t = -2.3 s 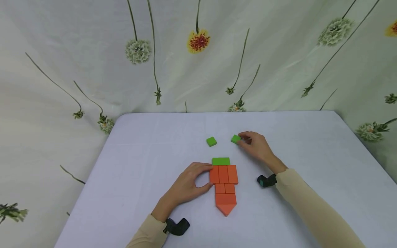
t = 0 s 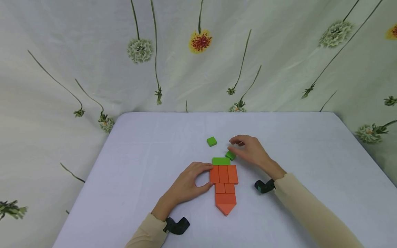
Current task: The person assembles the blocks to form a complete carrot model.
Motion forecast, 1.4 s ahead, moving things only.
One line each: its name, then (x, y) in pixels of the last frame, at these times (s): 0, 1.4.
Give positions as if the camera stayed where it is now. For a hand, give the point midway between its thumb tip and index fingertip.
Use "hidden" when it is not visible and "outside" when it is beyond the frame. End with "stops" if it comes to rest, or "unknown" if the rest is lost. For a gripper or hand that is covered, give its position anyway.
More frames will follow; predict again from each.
right hand: (221, 146) (204, 146)

